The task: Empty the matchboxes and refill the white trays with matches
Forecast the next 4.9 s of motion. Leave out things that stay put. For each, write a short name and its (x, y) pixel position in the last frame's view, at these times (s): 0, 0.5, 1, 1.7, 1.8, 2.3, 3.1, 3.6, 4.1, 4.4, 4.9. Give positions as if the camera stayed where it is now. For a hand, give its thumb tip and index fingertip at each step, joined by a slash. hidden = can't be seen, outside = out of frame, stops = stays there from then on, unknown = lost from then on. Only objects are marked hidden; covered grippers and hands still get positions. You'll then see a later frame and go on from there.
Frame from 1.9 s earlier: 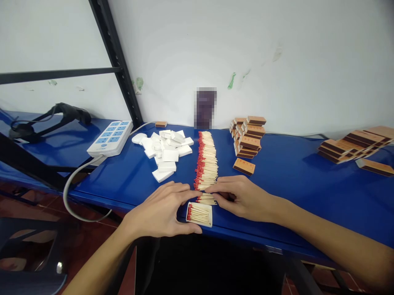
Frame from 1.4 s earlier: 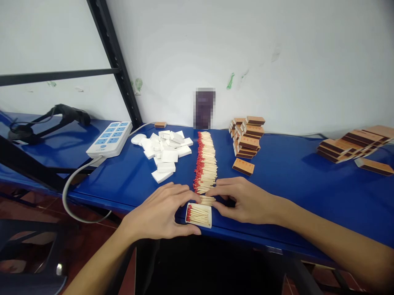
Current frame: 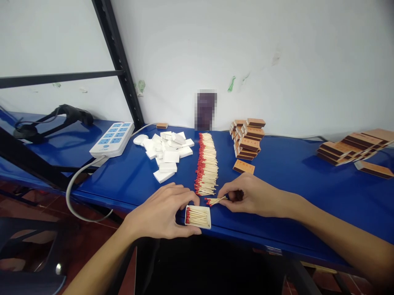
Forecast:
bunch of red-tipped matches: (215, 201) (201, 210) (200, 210) hidden hidden hidden hidden hidden hidden hidden hidden
left hand: (200, 232)/(196, 209) (204, 233)/(196, 209) (205, 234)/(196, 208) (201, 227)/(205, 193) (201, 228)/(204, 196) (202, 228)/(196, 208) (201, 225)/(207, 208) (200, 226)/(204, 187) (200, 224)/(198, 199) (201, 224)/(197, 203) (200, 229)/(198, 206)
right hand: (224, 203)/(222, 208) (212, 213)/(212, 219) (214, 207)/(214, 209) (209, 217)/(214, 224) (207, 217)/(211, 221) (208, 210)/(209, 218) (212, 196)/(213, 200) (214, 195)/(214, 200) (214, 197)/(212, 199) (215, 197)/(214, 201) (217, 199)/(216, 203)

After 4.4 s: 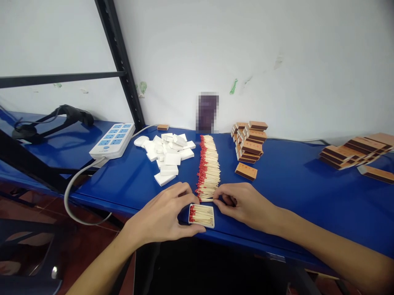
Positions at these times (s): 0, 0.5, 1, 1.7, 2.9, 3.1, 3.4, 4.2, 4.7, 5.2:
bunch of red-tipped matches: (207, 200) (208, 203) (208, 202) (211, 203) (201, 214) hidden hidden hidden hidden hidden
few red-tipped matches: hidden hidden hidden hidden hidden hidden hidden (208, 199) (205, 202) (219, 204)
left hand: (203, 230)/(199, 207) (203, 236)/(200, 210) (202, 237)/(201, 211) (203, 233)/(197, 210) (204, 229)/(194, 211) (204, 229)/(194, 210) (200, 232)/(206, 202) (199, 233)/(199, 217) (199, 234)/(194, 216) (199, 234)/(189, 217)
right hand: (217, 202)/(217, 205) (220, 203)/(218, 208) (219, 203)/(221, 208) (223, 204)/(227, 209) (210, 209)/(213, 215) (217, 206)/(214, 208) (232, 223)/(240, 231) (212, 200)/(206, 202) (212, 201)/(208, 206) (225, 204)/(230, 208)

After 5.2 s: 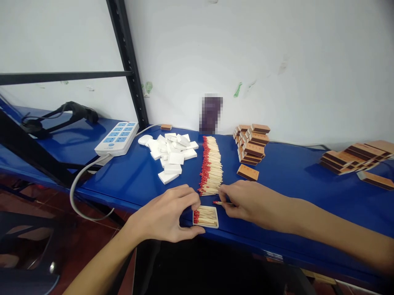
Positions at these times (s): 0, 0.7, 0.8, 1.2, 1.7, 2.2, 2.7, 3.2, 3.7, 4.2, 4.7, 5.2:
white matchbox tray: (206, 216) (207, 218) (208, 218) (208, 217) (210, 215) (210, 213) (209, 214) (195, 222) hidden hidden hidden hidden
orange matchbox sleeve: (248, 173) (248, 173) (248, 173) (248, 173) (248, 173) (246, 214) (229, 212) (208, 219) (293, 175) (299, 162) stops
few red-tipped matches: (221, 203) (207, 214) hidden hidden hidden hidden hidden hidden hidden hidden hidden hidden
left hand: (201, 231)/(192, 214) (205, 231)/(209, 215) (205, 232)/(211, 216) (206, 233)/(210, 211) (206, 229)/(214, 208) (207, 230)/(213, 210) (207, 230)/(213, 210) (207, 253)/(211, 201) (208, 235)/(211, 198) (202, 224)/(209, 197) (200, 218)/(207, 196) (198, 213)/(206, 194)
right hand: (227, 203)/(232, 207) (213, 210)/(219, 216) (214, 207)/(221, 216) (212, 207)/(218, 215) (253, 174)/(251, 172) (256, 224)/(247, 220) (241, 221)/(232, 212) (214, 230)/(208, 223) (288, 177)/(280, 170) (300, 160)/(293, 150) (336, 162)/(312, 159) (333, 150)/(315, 140)

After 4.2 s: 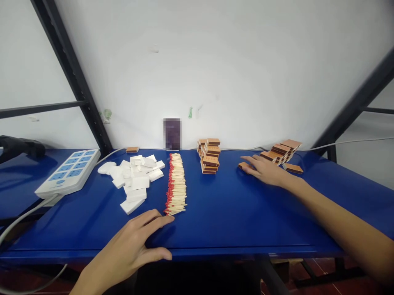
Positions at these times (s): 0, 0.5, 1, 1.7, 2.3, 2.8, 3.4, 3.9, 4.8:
white matchbox tray: (132, 205) (132, 205) (132, 205) (130, 205) (126, 209) (121, 202) (144, 228) (165, 234) (164, 235)
orange matchbox sleeve: (211, 161) (211, 161) (211, 161) (210, 161) (217, 191) stops
bunch of red-tipped matches: hidden hidden hidden hidden hidden hidden (175, 213) (174, 212) (164, 235)
left hand: (168, 251)/(174, 219) (166, 245)/(173, 219) (165, 240)/(172, 217) (137, 206)/(131, 199) (128, 208)/(116, 211) (114, 199)/(118, 208) (139, 208)/(128, 232) (159, 214)/(156, 221) (151, 249)/(160, 222)
right hand: (246, 165)/(241, 158) (270, 162)/(256, 162) (263, 154)/(252, 148) (215, 166)/(215, 162) (209, 195)/(220, 200) (190, 195)/(195, 203) (182, 215)/(182, 211) (181, 211)/(180, 212) (175, 235)/(175, 237)

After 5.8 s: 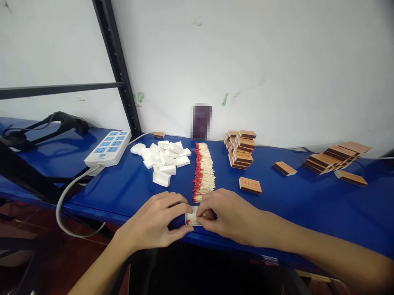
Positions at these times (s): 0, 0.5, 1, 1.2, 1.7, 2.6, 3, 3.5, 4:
few red-tipped matches: hidden hidden (202, 200) (201, 200) (202, 201) (198, 221) hidden hidden hidden
left hand: (191, 226)/(192, 215) (189, 223)/(195, 215) (190, 228)/(194, 219) (190, 233)/(195, 221) (191, 234)/(195, 221) (190, 228)/(191, 220) (190, 229)/(196, 222) (190, 227)/(199, 220) (190, 229)/(198, 219)
right hand: (202, 217)/(209, 228) (206, 217)/(208, 225) (211, 201)/(208, 206) (210, 202)/(208, 207) (209, 201)/(210, 204) (211, 214)/(208, 216) (211, 205)/(206, 210) (210, 205)/(206, 209) (211, 205)/(210, 210)

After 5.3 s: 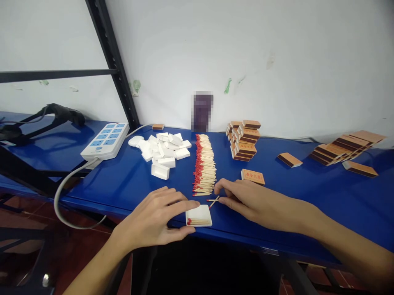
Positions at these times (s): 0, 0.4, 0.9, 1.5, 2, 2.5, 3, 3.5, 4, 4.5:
few red-tipped matches: (214, 201) (213, 202) (197, 214) (197, 217) hidden hidden hidden hidden hidden hidden
left hand: (191, 224)/(198, 207) (191, 224)/(198, 208) (192, 224)/(195, 209) (191, 225)/(194, 214) stops
right hand: (220, 199)/(222, 202) (219, 199)/(226, 205) (204, 210)/(207, 215) (205, 212)/(204, 218) (211, 197)/(206, 201) stops

